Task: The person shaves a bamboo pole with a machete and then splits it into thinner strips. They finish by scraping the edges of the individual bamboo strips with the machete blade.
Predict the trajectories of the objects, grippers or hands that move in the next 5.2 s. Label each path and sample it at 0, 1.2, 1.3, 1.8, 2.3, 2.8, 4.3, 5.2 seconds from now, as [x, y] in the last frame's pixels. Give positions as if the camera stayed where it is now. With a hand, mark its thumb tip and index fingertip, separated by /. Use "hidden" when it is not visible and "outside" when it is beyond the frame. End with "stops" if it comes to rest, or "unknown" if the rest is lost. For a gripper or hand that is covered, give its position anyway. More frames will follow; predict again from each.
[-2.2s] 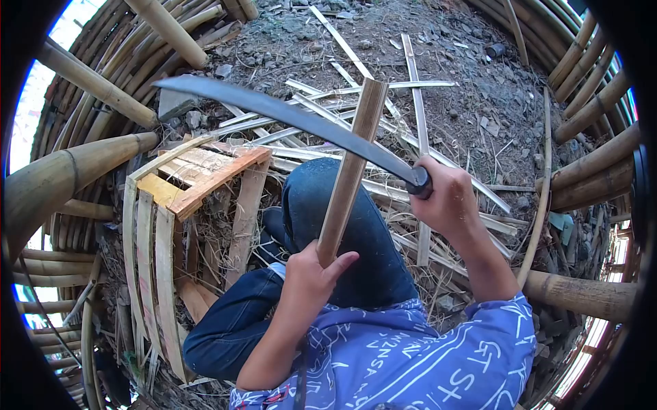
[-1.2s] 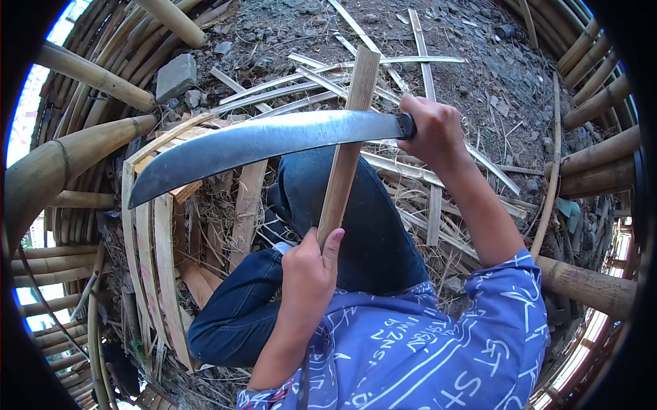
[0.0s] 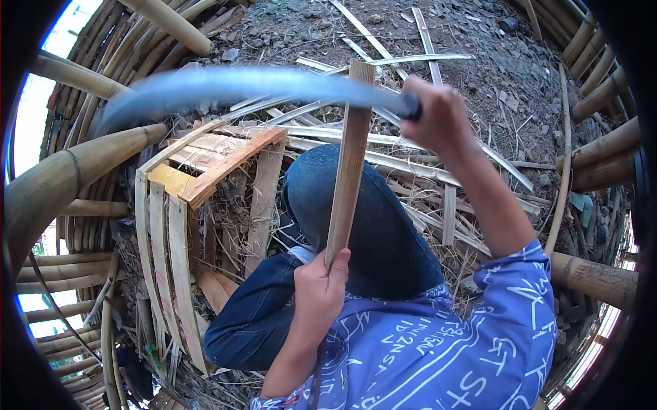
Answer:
machete: [272, 84] [278, 162] [275, 165] [284, 160] [285, 149] [292, 133] [265, 154] [412, 48]
flat bamboo strip: [346, 184] [348, 180] [349, 184] [352, 180] [352, 183] [350, 184] [351, 172] [355, 163]
left hand: [347, 246]/[342, 269] [350, 235]/[347, 260] [350, 235]/[346, 259] [352, 233]/[348, 259] [353, 239]/[349, 262] [350, 236]/[348, 262] [353, 215]/[346, 243] [347, 227]/[341, 251]
right hand: [401, 108]/[410, 100] [392, 148]/[402, 127] [390, 144]/[400, 123] [399, 130]/[406, 117] [407, 118]/[415, 106] [417, 104]/[423, 93] [394, 135]/[403, 122] [452, 111]/[449, 107]

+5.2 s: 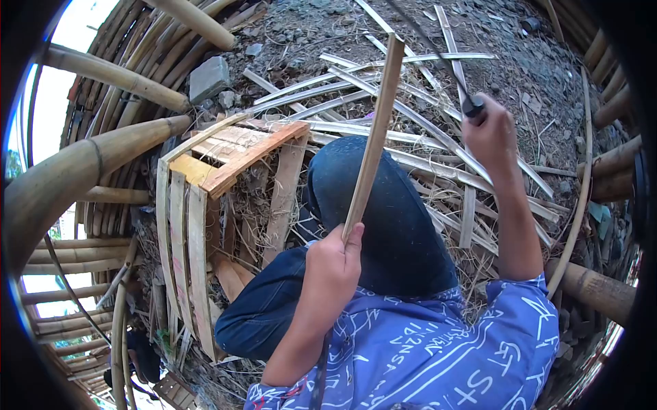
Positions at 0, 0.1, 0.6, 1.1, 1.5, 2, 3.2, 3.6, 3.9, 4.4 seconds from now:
machete: [431, 46] [405, 53] [293, 141] [434, 21] [434, 50] [284, 133] [269, 96] [422, 48] [424, 55] [257, 149]
flat bamboo strip: [372, 159] [367, 157] [368, 167] [368, 178] [338, 179] [354, 179] [356, 172] [317, 162] [327, 151] [349, 127]
left hand: [361, 222]/[354, 246] [360, 221]/[354, 243] [361, 219]/[355, 233] [353, 241]/[348, 255] [336, 225]/[343, 265] [353, 225]/[355, 262] [356, 213]/[358, 244] [318, 205]/[328, 235] [326, 197]/[336, 215] [353, 193]/[351, 216]
right hand: [471, 110]/[468, 107] [458, 119]/[459, 118] [418, 126]/[428, 118] [471, 60]/[473, 58] [464, 134]/[464, 133] [410, 139]/[420, 125] [396, 115]/[403, 104] [430, 118]/[435, 125] [419, 151]/[435, 163] [397, 169]/[412, 152]

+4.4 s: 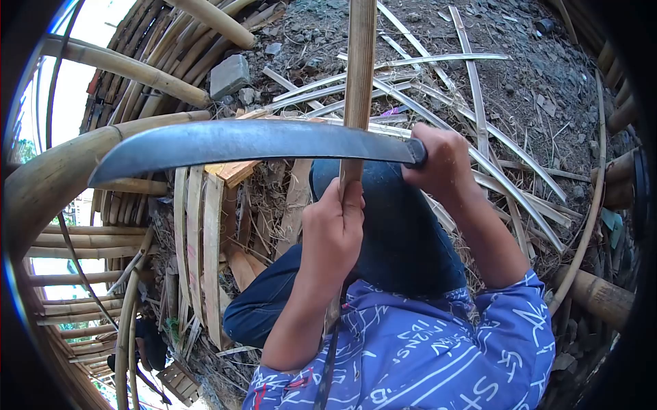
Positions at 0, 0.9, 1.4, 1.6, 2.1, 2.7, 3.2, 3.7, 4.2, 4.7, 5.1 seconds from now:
machete: [272, 138] [292, 131] [325, 99] [386, 36] [488, 76] [345, 40] [265, 138] [253, 67] [289, 110] [415, 12] [477, 35]
flat bamboo strip: [356, 118] [349, 152] [349, 148] [344, 151] [316, 169] [361, 136] [360, 160] [361, 139] [367, 141] [357, 152] [359, 150]
left hand: [358, 179]/[358, 203] [356, 173]/[358, 198] [351, 171]/[355, 199] [345, 179]/[351, 209] [315, 192]/[326, 219] [361, 157]/[370, 195] [366, 169]/[366, 197] [365, 169]/[369, 198] [366, 173]/[371, 202] [354, 192]/[361, 218] [356, 190]/[368, 216]
right hand: [404, 161]/[419, 145] [408, 121]/[421, 104] [431, 98]/[439, 89] [460, 87]/[467, 86] [486, 129]/[492, 135] [411, 157]/[418, 141] [412, 134]/[416, 126] [416, 129]/[419, 125] [427, 103]/[431, 91] [470, 62]/[470, 63] [488, 118]/[497, 127]

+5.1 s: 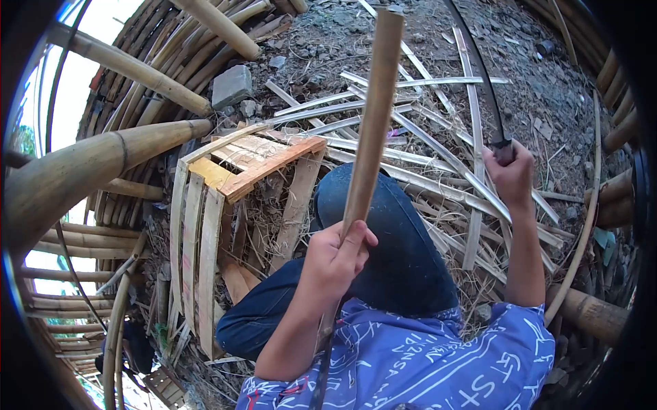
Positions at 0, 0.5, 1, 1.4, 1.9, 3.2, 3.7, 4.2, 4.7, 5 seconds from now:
machete: [483, 67] [308, 168] [318, 164] [470, 49] [321, 88] [449, 94] [461, 53] [478, 42] [352, 91] [327, 104]
flat bamboo strip: [363, 179] [374, 187] [374, 189] [401, 210] [358, 191] [363, 202] [396, 228] [386, 223] [374, 162] [372, 171]
left hand: [359, 218]/[369, 242] [372, 227]/[368, 248] [368, 231]/[365, 251] [376, 265]/[367, 278] [353, 242]/[358, 267] [354, 257]/[357, 284] [378, 263]/[379, 292] [348, 296]/[349, 307] [352, 233]/[352, 252] [356, 237]/[350, 249]
right hand: [487, 148]/[495, 157] [447, 149]/[453, 141] [447, 131]/[450, 119] [494, 90]/[499, 93] [450, 150]/[453, 145] [455, 175]/[462, 182] [433, 153]/[442, 156] [436, 102]/[453, 103] [411, 171]/[413, 161] [411, 174]/[412, 165]

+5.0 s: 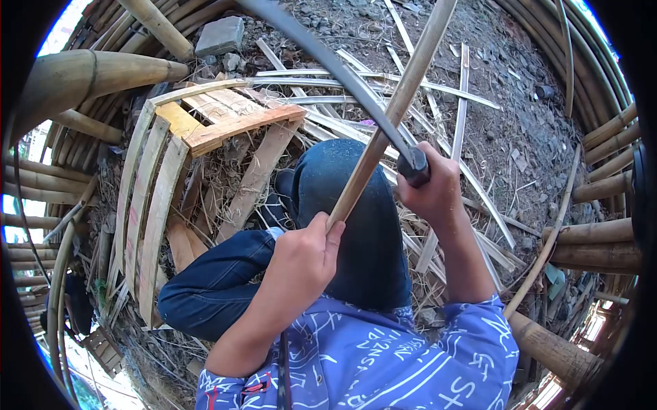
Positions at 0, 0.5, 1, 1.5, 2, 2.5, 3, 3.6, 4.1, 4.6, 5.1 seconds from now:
machete: [339, 72] [280, 91] [479, 84] [265, 110] [278, 90] [482, 94] [287, 141] [356, 103] [439, 88] [364, 72] [282, 150]
flat bamboo strip: [372, 154] [360, 171] [367, 159] [360, 171] [351, 175] [363, 162] [363, 145] [353, 172] [351, 170] [351, 167] [345, 179]
left hand: [340, 222]/[329, 233] [340, 224]/[329, 240] [339, 221]/[329, 239] [353, 212]/[341, 229] [342, 218]/[332, 234] [342, 222]/[332, 242] [336, 225]/[329, 244] [337, 226]/[332, 244] [333, 227]/[329, 245] [339, 225]/[330, 246] [333, 228]/[324, 244]
right hand: [406, 167]/[410, 159] [417, 150]/[423, 143] [439, 176]/[443, 177] [401, 165]/[409, 156] [412, 142]/[416, 134] [441, 157]/[443, 163] [416, 192]/[425, 185] [452, 172]/[458, 166] [476, 158]/[478, 157] [442, 183]/[449, 179] [418, 154]/[431, 144]

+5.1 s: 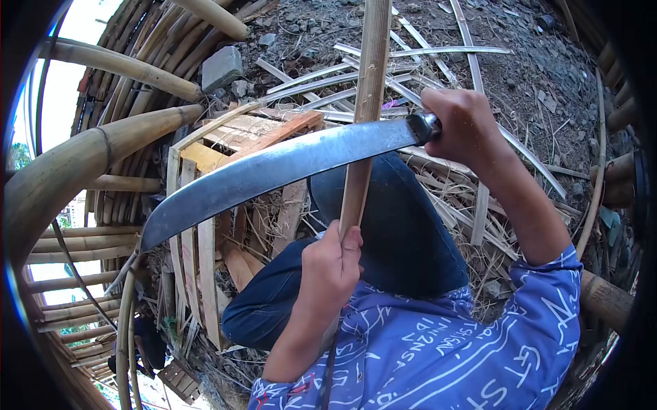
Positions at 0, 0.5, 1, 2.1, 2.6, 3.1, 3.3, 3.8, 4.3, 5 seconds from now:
machete: [293, 161] [306, 140] [348, 68] [282, 88] [448, 12] [309, 84] [439, 74] outside outside [447, 2]
flat bamboo strip: [358, 172] [362, 172] [361, 172] [364, 165] [354, 157] [356, 173] [323, 177] [313, 152] [389, 132] [361, 159]
left hand: [356, 223]/[355, 240] [356, 226]/[356, 243] [351, 230]/[354, 246] [357, 235]/[361, 257] [342, 243]/[349, 264] [343, 229]/[346, 248] [313, 231]/[318, 249] [308, 188]/[314, 218] [372, 176]/[361, 206] [349, 208]/[356, 221]
right hand: [427, 125]/[436, 111] [441, 105]/[448, 92] [471, 88]/[476, 79] [430, 121]/[432, 114] [474, 89]/[475, 88] [447, 118]/[451, 118] [460, 113]/[464, 110] [449, 114]/[460, 121] [404, 110]/[420, 112] [426, 135]/[437, 136]

